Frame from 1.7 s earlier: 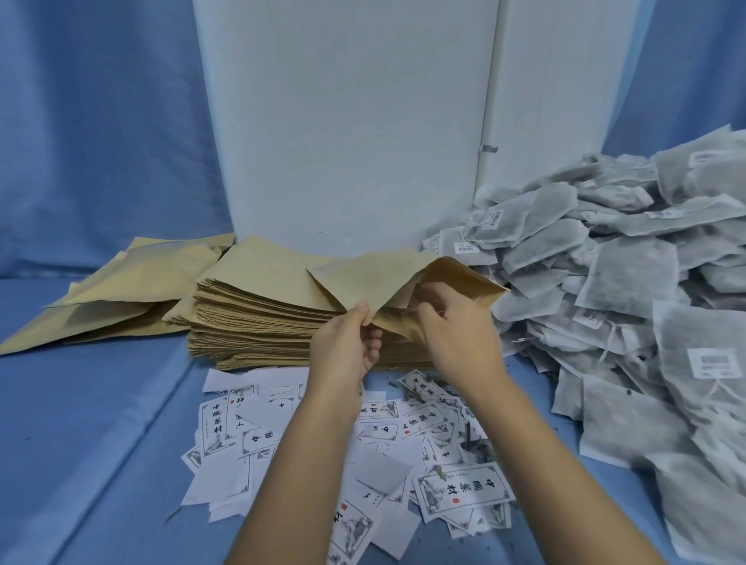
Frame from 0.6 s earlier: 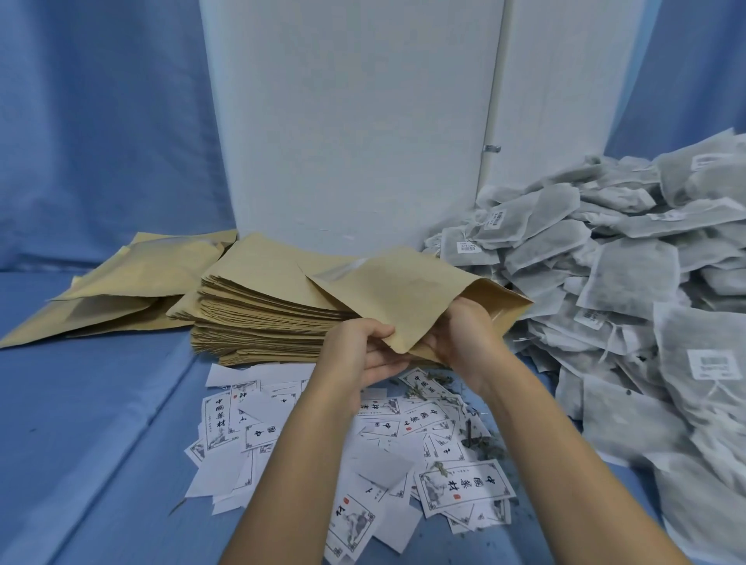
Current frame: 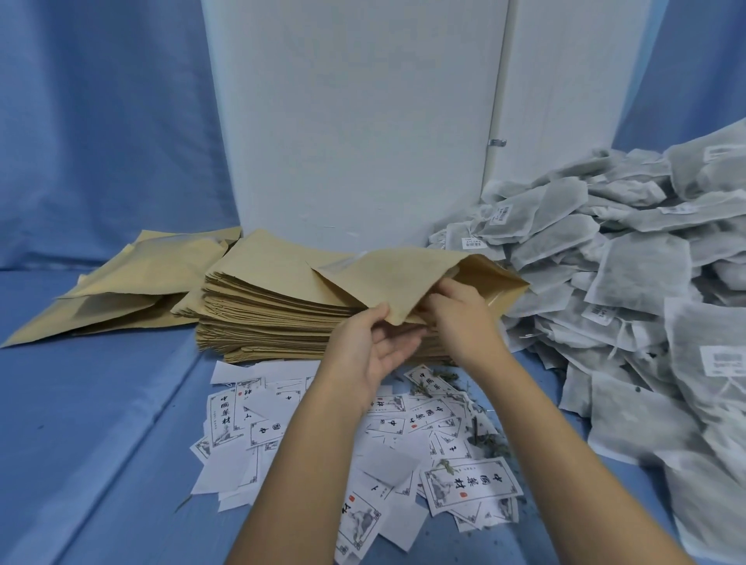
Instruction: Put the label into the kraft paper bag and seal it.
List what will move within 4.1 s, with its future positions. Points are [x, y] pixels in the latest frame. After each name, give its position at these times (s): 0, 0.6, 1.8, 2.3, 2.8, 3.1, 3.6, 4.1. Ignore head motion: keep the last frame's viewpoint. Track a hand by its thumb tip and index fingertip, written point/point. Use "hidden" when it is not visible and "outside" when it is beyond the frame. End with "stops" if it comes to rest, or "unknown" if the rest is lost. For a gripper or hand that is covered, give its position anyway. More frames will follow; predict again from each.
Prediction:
left hand: [394, 305]/[403, 307] [387, 305]/[390, 321] [402, 324]/[395, 329] [393, 317]/[395, 327] [393, 325]/[399, 334] [382, 321]/[370, 324] [379, 321]/[364, 322] [360, 310]/[349, 319]
right hand: [424, 297]/[407, 299] [389, 305]/[400, 330] [417, 316]/[437, 332] [407, 310]/[423, 336] [395, 321]/[419, 340] [408, 314]/[430, 330] [421, 312]/[441, 329] [421, 317]/[439, 330]

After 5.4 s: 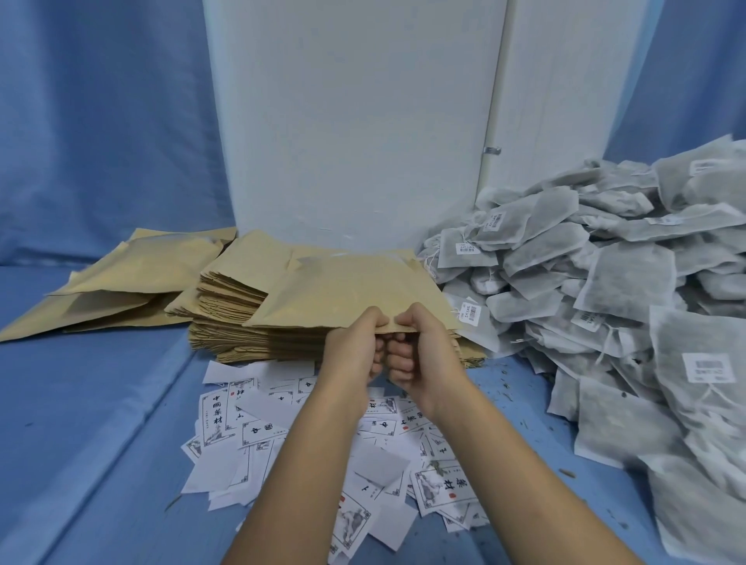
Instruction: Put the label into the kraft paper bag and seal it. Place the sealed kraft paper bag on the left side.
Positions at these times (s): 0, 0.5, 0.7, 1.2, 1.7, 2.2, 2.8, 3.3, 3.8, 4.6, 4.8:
kraft paper bag: [353, 291] [331, 288] [332, 288] [320, 286] [337, 290] [365, 291] [374, 289] [339, 293] [216, 242] [140, 240] [135, 239]
left hand: [386, 321]/[384, 333] [371, 319]/[370, 333] [379, 321]/[378, 336] [367, 317]/[374, 333] [356, 315]/[362, 327] [355, 316]/[360, 330] [297, 321]/[303, 329] [324, 317]/[319, 300] [190, 256]/[175, 238] [118, 257]/[122, 247] [135, 237]/[133, 225]
right hand: [395, 322]/[409, 338] [398, 324]/[413, 337] [395, 325]/[412, 335] [387, 325]/[406, 340] [401, 315]/[411, 336] [407, 316]/[421, 334] [409, 320]/[421, 337] [401, 316]/[399, 320] [255, 267]/[254, 252] [145, 247]/[144, 233] [152, 234]/[152, 223]

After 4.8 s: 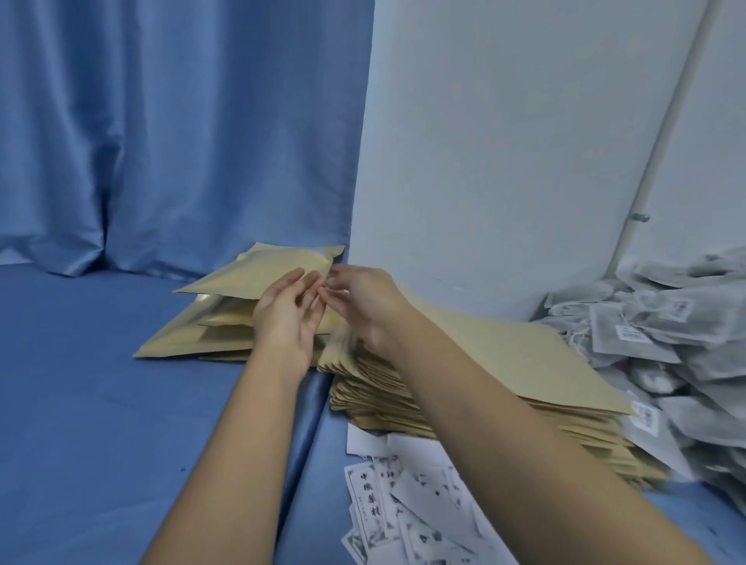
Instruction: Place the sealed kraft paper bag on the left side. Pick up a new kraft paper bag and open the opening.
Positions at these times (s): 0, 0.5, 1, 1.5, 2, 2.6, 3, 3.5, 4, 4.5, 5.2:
kraft paper bag: [495, 355] [485, 354] [500, 364] [513, 319] [510, 363] [515, 362] [518, 365] [519, 366] [522, 364] [472, 335] [469, 343]
left hand: [304, 285]/[307, 273] [390, 391]/[398, 380] [438, 375]/[447, 361] [521, 384]/[568, 343] [544, 419]/[548, 403] [559, 411]/[551, 409] [571, 403]/[555, 406] [478, 396]/[506, 355] [525, 394]/[505, 376] [485, 394]/[503, 370] [476, 395]/[475, 358]
right hand: [326, 286]/[320, 271] [475, 410]/[490, 410] [539, 431]/[516, 419] [550, 435]/[533, 401] [566, 437]/[580, 436] [557, 430]/[574, 430] [562, 441]/[587, 443] [594, 418]/[580, 413] [550, 422]/[549, 395] [586, 441]/[540, 375] [590, 434]/[557, 371]

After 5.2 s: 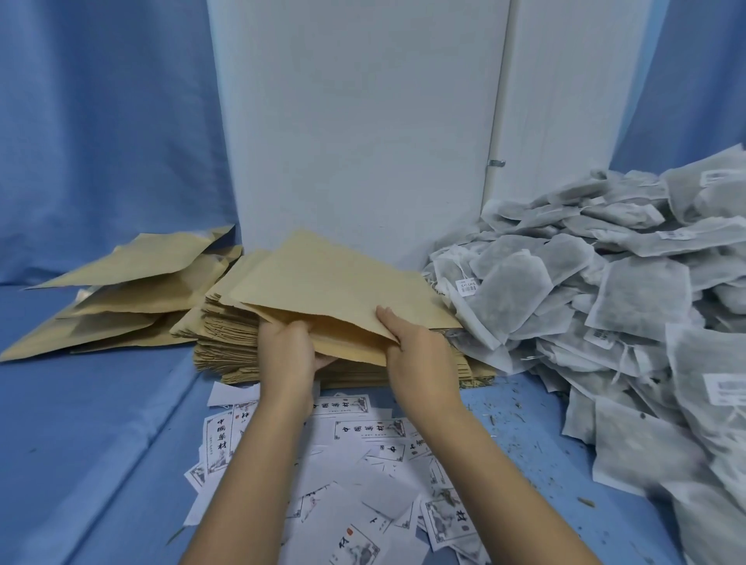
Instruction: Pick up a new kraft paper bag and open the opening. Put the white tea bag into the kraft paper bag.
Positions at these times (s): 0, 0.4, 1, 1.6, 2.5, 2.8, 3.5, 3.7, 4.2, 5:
kraft paper bag: [321, 291] [343, 294] [365, 299] [370, 298] [401, 287] [401, 287] [366, 247] [366, 261] [380, 292] [391, 280]
white tea bag: [480, 340] [480, 340] [480, 340] [486, 325] [491, 311] [487, 315] [456, 294] [464, 341] [413, 306] [398, 287]
left hand: [304, 330]/[305, 299] [313, 347]/[309, 328] [346, 312]/[341, 295] [327, 289]/[330, 288] [356, 276]/[365, 289] [356, 279]/[362, 288] [297, 254]/[316, 269] [321, 259]/[326, 255] [386, 300]/[377, 286] [369, 270]/[369, 279]
right hand: [401, 345]/[376, 299] [419, 350]/[391, 288] [412, 298]/[411, 287] [481, 312]/[459, 303] [486, 319]/[500, 297] [482, 321]/[477, 298] [473, 282]/[447, 274] [460, 297]/[466, 322] [422, 302]/[411, 305] [414, 285]/[400, 298]

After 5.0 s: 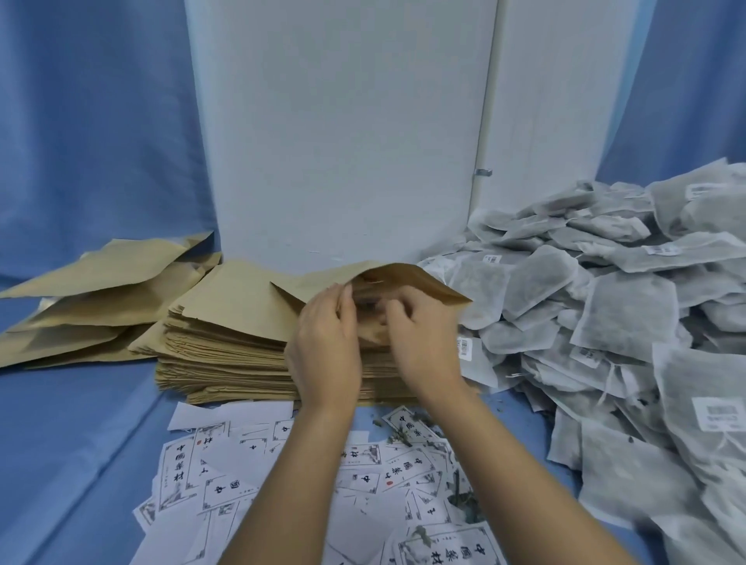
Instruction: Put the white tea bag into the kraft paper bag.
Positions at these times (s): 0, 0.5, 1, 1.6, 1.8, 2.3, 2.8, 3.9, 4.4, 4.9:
kraft paper bag: [367, 295] [363, 238] [370, 251] [382, 245] [393, 261] [414, 305] [407, 307] [391, 311] [388, 311] [396, 310]
white tea bag: [371, 305] [360, 247] [367, 255] [379, 251] [386, 266] [403, 302] [394, 302] [387, 309] stops
white tea bag: hidden hidden hidden hidden hidden [442, 393] [443, 402] [442, 401] [440, 418] [455, 395]
left hand: [343, 285]/[345, 293] [310, 237]/[317, 240] [315, 248]/[326, 251] [314, 247]/[334, 252] [316, 259]/[337, 261] [338, 295]/[353, 291] [325, 303]/[338, 290] [307, 303]/[326, 302] [305, 302]/[325, 303] [318, 307]/[333, 300]
right hand: [392, 300]/[378, 314] [414, 276]/[415, 255] [425, 304]/[427, 299] [454, 347]/[463, 345] [461, 353]/[469, 358] [448, 333]/[446, 318] [472, 337]/[474, 354] [433, 367]/[457, 359] [429, 392]/[465, 387] [497, 403]/[479, 351]

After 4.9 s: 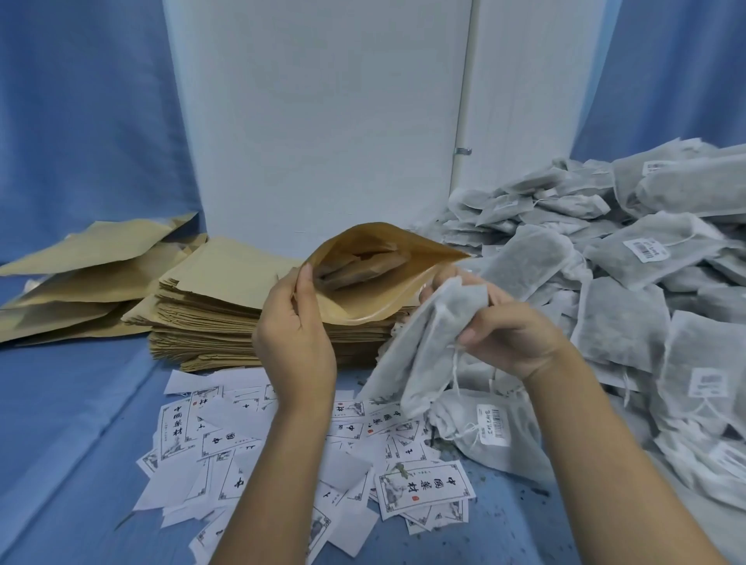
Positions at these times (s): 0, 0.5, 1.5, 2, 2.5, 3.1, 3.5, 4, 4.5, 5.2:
kraft paper bag: [373, 273] [354, 283] [384, 280] [401, 286] [408, 293] [350, 288] [347, 287] [331, 281] [384, 291] [383, 283]
white tea bag: [425, 344] [398, 265] [403, 284] [397, 294] [373, 286] [341, 277] [333, 276] [347, 280] hidden hidden
white tea bag: hidden [408, 366] [408, 366] [408, 366] [408, 366] [406, 366] [406, 367] [381, 326] [403, 302] hidden
left hand: [301, 270]/[316, 265] [318, 279]/[326, 275] [375, 277]/[369, 276] [367, 280]/[367, 277] [373, 291]/[377, 300] [306, 271]/[300, 266] [287, 271]/[295, 268] [316, 286]/[316, 273] [365, 296]/[370, 303] [362, 288]/[365, 290]
right hand: [462, 348]/[446, 304] [428, 285]/[425, 257] [410, 295]/[410, 282] [423, 274]/[429, 300] [390, 315]/[370, 313] [418, 337]/[392, 333] [419, 359]/[409, 327] [388, 301]/[373, 277] [405, 302]/[391, 282] [400, 294]/[382, 282]

